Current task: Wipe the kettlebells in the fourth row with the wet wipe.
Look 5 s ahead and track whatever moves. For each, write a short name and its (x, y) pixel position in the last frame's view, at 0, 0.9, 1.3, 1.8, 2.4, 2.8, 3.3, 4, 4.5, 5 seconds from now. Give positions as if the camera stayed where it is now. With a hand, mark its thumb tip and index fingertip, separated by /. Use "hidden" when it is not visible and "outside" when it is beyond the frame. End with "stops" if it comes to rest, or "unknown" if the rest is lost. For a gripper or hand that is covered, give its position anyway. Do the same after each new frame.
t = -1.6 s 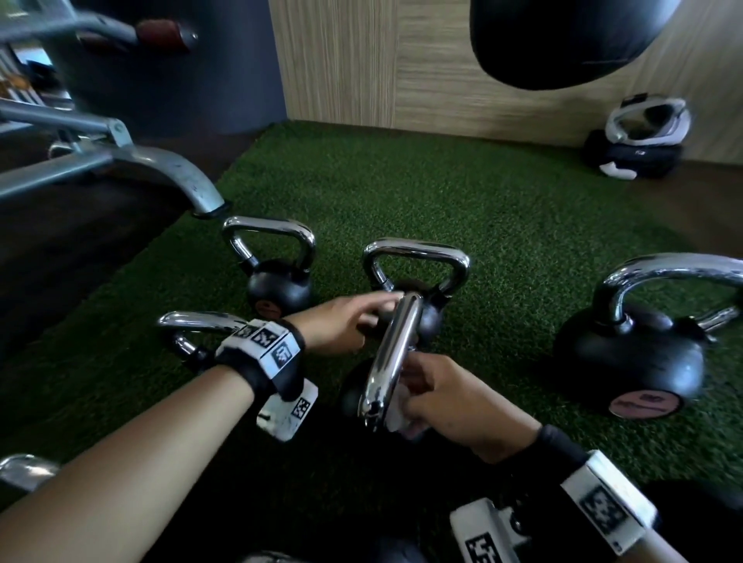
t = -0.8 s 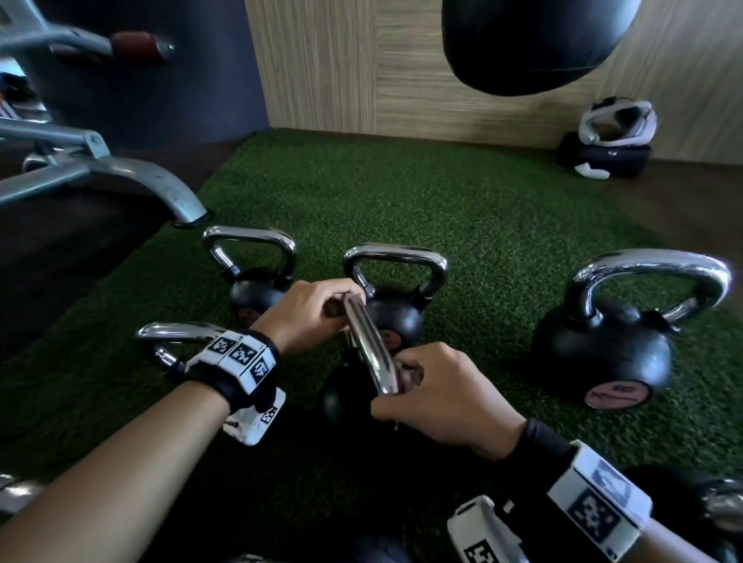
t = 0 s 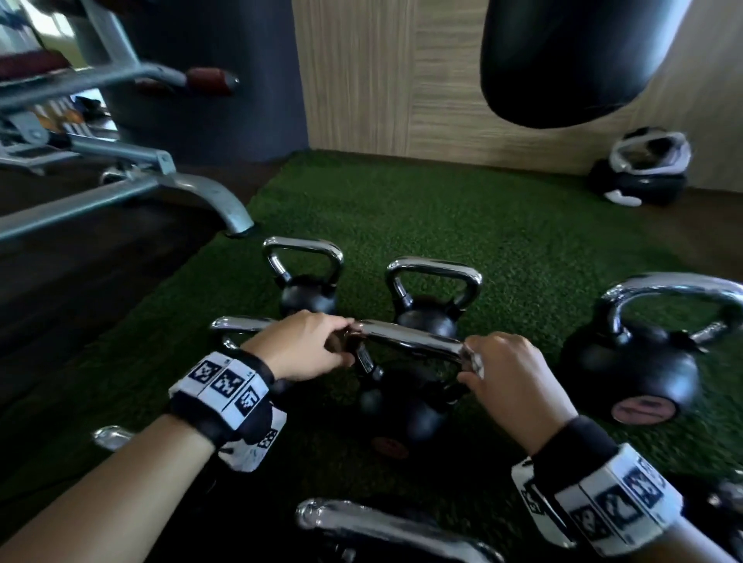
white wet wipe: (474, 363) outside outside (415, 543) outside outside outside (421, 551) (419, 545) (339, 520)
black kettlebell with chrome handle: (404, 385) (379, 475) stops
black kettlebell with chrome handle: (389, 540) outside outside (393, 556) (392, 556) (395, 559) (391, 554) outside outside outside
left hand: (355, 359)/(359, 326) (292, 540)/(328, 537) outside/(342, 525) outside/(342, 530) outside/(345, 528) outside/(346, 526) outside/(328, 550) (426, 543)/(462, 508) (419, 562)/(437, 514) (326, 534)/(337, 489)
right hand: (457, 377)/(469, 368) outside outside outside/(418, 546) outside outside outside (413, 549)/(478, 560) outside/(450, 546) outside/(443, 557)

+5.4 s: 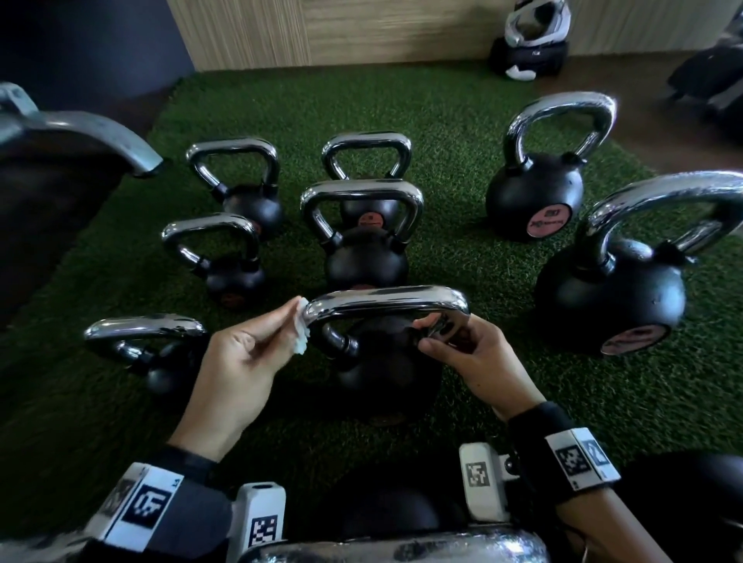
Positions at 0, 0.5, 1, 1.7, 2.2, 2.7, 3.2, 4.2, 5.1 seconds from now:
white wet wipe: (301, 326) (323, 364) (352, 317) (365, 286) (367, 301) (366, 371) (363, 406) (427, 267) (396, 276)
left hand: (302, 329)/(305, 298) (328, 363)/(333, 364) (365, 303)/(357, 291) (369, 264)/(367, 251) (366, 294)/(371, 273) (371, 368)/(365, 353) (384, 397)/(378, 395) (336, 339)/(345, 281) (407, 399)/(381, 294)
right hand: (422, 343)/(420, 325) (422, 346)/(422, 327) (452, 399)/(429, 376) (397, 357)/(400, 309) (400, 357)/(401, 309) (400, 356)/(403, 311) (399, 359)/(400, 315) (424, 273)/(430, 263) (409, 279)/(391, 261)

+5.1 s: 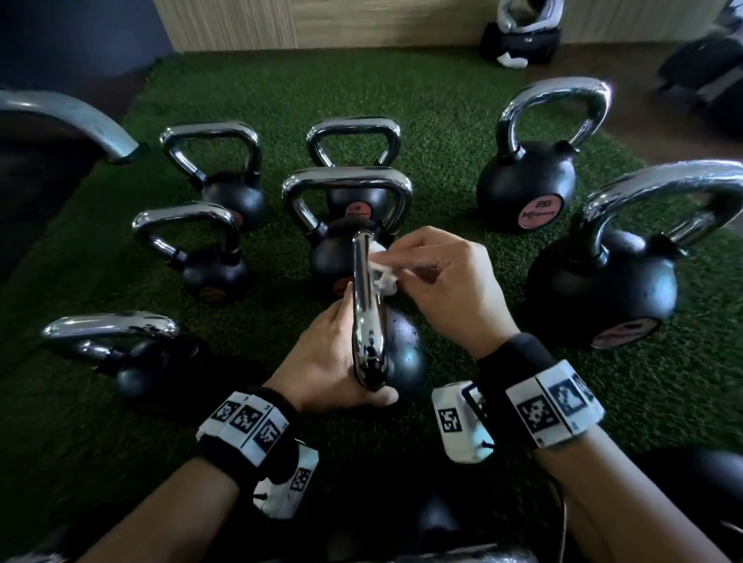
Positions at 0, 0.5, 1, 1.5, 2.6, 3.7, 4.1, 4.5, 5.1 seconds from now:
white wet wipe: (383, 269) (371, 300) (372, 333) (389, 363) (377, 335) (337, 283) (390, 317) (392, 349) (407, 370)
black kettlebell with chrome handle: (377, 331) (376, 319) (369, 316) (364, 337) (368, 340) (372, 338) (371, 335) (361, 343) (352, 335)
left hand: (395, 398)/(368, 288) (387, 369)/(401, 309) (386, 374)/(381, 317) (381, 408)/(391, 352) (388, 410)/(393, 327) (382, 411)/(361, 303) (348, 408)/(369, 332) (357, 283)/(406, 247) (333, 268)/(345, 263)
right hand: (398, 272)/(378, 254) (389, 295)/(376, 279) (383, 320)/(377, 312) (376, 359)/(374, 366) (367, 339)/(380, 322) (381, 283)/(384, 284) (381, 326)/(376, 306) (349, 351)/(366, 350) (367, 369)/(385, 354)

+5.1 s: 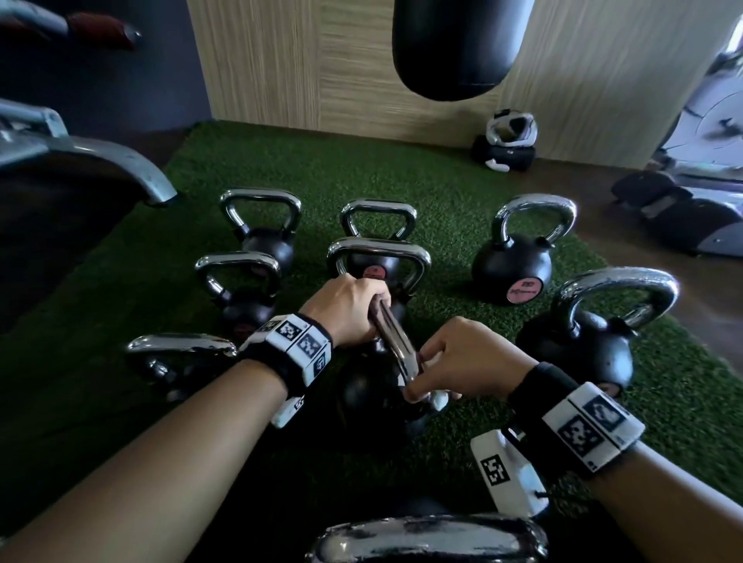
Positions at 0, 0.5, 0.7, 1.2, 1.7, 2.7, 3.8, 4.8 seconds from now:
white wet wipe: (438, 398) (449, 338) (471, 344) outside (445, 550) outside outside outside
black kettlebell with chrome handle: (387, 371) (375, 378) stops
large black kettlebell with chrome handle: (424, 536) (424, 536) (424, 536) (424, 536) outside outside (433, 559) (402, 553)
left hand: (376, 316)/(384, 313) (337, 346)/(334, 330) (306, 369)/(323, 317) outside/(332, 504) outside outside/(354, 545) outside/(469, 503) outside/(311, 562)
right hand: (407, 395)/(419, 385) (434, 353)/(424, 339) (466, 352)/(449, 343) outside (476, 561)/(459, 523) (522, 560)/(503, 556) (446, 562)/(464, 532) (451, 557)/(462, 530)

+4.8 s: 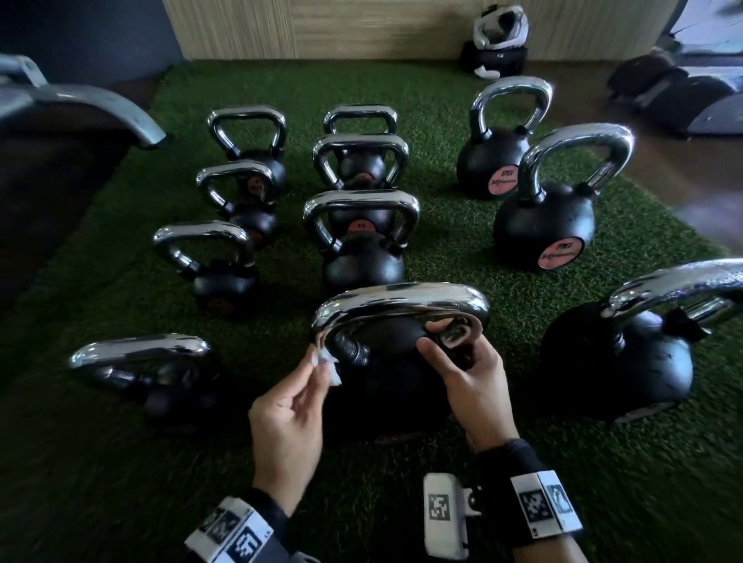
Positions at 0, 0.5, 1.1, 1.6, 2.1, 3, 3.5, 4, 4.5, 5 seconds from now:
white wet wipe: (326, 364) (352, 304) (380, 289) (395, 277) (409, 381) (368, 311) (452, 311) (478, 322) (425, 293) (423, 267)
large black kettlebell with chrome handle: (392, 358) (405, 346) (397, 342) (398, 345) (397, 342) (397, 350) (397, 350) (407, 347) (394, 346) (392, 343)
left hand: (325, 373)/(319, 345) (360, 307)/(356, 305) (378, 278)/(383, 265) (380, 278)/(380, 257) (391, 394)/(394, 357) (347, 321)/(357, 307) (378, 313)/(416, 321) (443, 398)/(385, 323) (413, 419)/(392, 335) (406, 402)/(376, 349)
right hand: (424, 341)/(433, 327) (412, 402)/(436, 397) (410, 342)/(407, 314) (409, 341)/(408, 315) (405, 341)/(413, 319) (385, 348)/(395, 311) (439, 342)/(457, 337) (470, 333)/(479, 336) (430, 300)/(425, 303) (427, 272)/(422, 255)

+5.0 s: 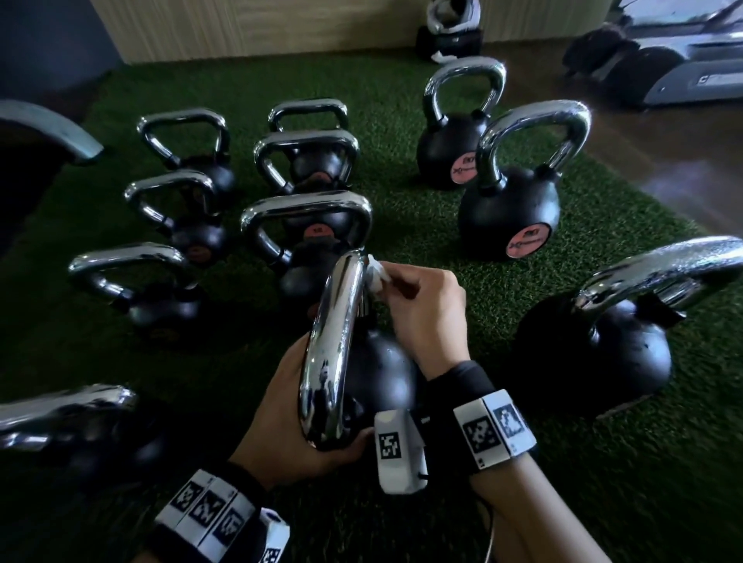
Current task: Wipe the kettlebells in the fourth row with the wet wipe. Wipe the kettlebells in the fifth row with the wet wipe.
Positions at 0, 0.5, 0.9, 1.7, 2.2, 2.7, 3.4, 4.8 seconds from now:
white wet wipe: (375, 274) (360, 299) (343, 378) (350, 403) (357, 345) (377, 304) (374, 304) hidden
large black kettlebell with chrome handle: (351, 362) (342, 362) (344, 359) (345, 363) (348, 368) (346, 367) (341, 370) (341, 380)
left hand: (368, 430)/(335, 369) (375, 437)/(342, 355) (366, 432)/(345, 358) (373, 457)/(354, 422) (374, 445)/(357, 344) (377, 462)/(357, 340) (383, 439)/(368, 334) (276, 373)/(373, 278)
right hand: (381, 280)/(373, 261) (376, 318)/(368, 291) (357, 399)/(345, 364) (345, 394)/(329, 402) (345, 380)/(345, 344) (347, 310)/(368, 300) (359, 297)/(374, 298) (374, 346)/(410, 339)

